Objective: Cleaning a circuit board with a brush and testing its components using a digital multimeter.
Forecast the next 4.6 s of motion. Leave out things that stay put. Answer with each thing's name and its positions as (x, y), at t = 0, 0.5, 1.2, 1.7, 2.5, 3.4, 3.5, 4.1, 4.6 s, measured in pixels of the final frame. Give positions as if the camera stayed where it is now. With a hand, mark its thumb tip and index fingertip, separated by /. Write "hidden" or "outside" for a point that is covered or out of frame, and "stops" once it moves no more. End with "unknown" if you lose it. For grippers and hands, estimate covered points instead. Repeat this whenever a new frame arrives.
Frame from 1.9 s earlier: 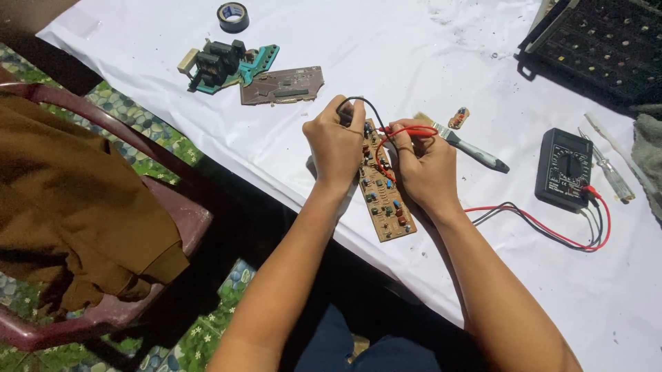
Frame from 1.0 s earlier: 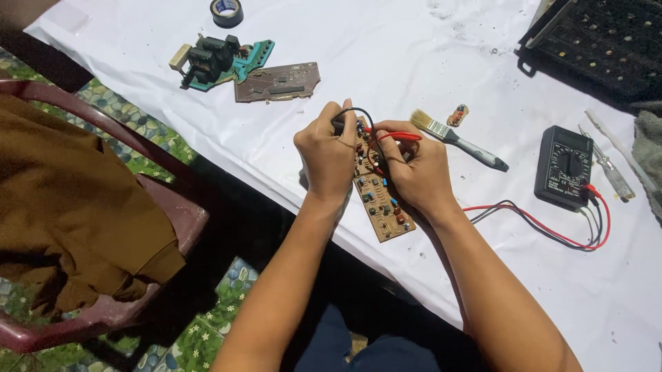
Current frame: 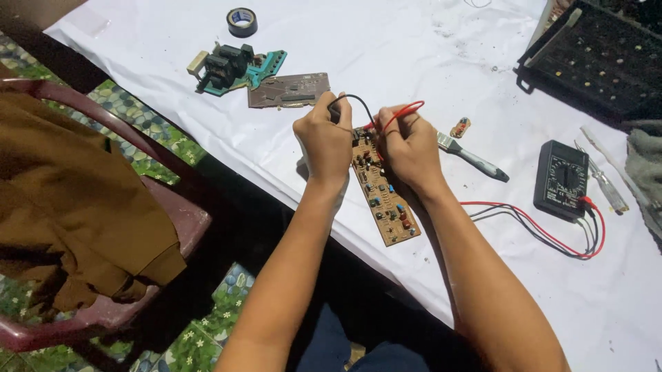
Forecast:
red multimeter probe: (395, 114) (396, 111) (615, 67) (501, 93) (401, 115) stops
right hand: (381, 111)/(372, 121) (388, 106)/(378, 116) (635, 74)/(584, 61) outside (389, 107)/(382, 118) (394, 105)/(384, 118) (391, 105)/(382, 118) stops

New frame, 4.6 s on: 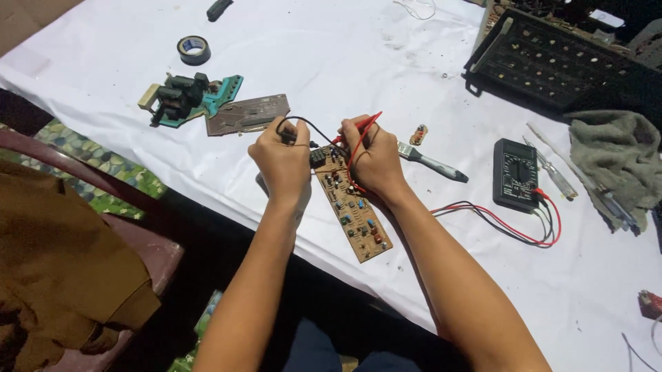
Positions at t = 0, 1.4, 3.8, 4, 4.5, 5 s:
red multimeter probe: (358, 127) (359, 127) hidden (537, 63) (369, 127) (369, 128)
right hand: (345, 122)/(339, 132) (346, 122)/(340, 133) outside (519, 45)/(495, 48) (355, 122)/(350, 134) (358, 121)/(349, 136)

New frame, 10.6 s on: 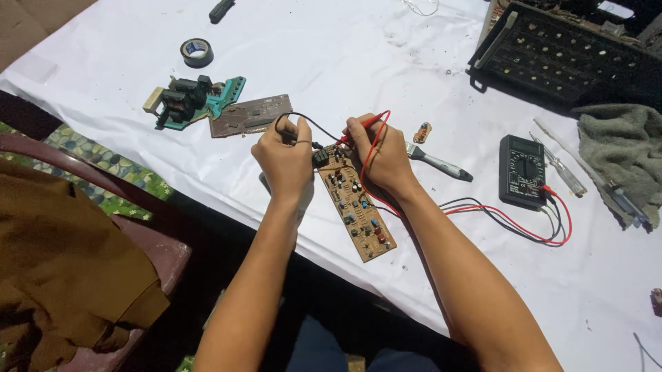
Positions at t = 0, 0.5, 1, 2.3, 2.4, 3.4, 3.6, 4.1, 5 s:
black multimeter probe: (289, 135) (294, 133) (292, 135) (305, 127) (305, 125) (308, 124) (304, 126) stops
left hand: (297, 123)/(301, 148) (300, 121)/(303, 145) (296, 122)/(300, 145) (301, 121)/(304, 137) (301, 120)/(304, 136) (309, 111)/(311, 135) (308, 111)/(308, 137) (307, 111)/(311, 138) (302, 114)/(305, 141)

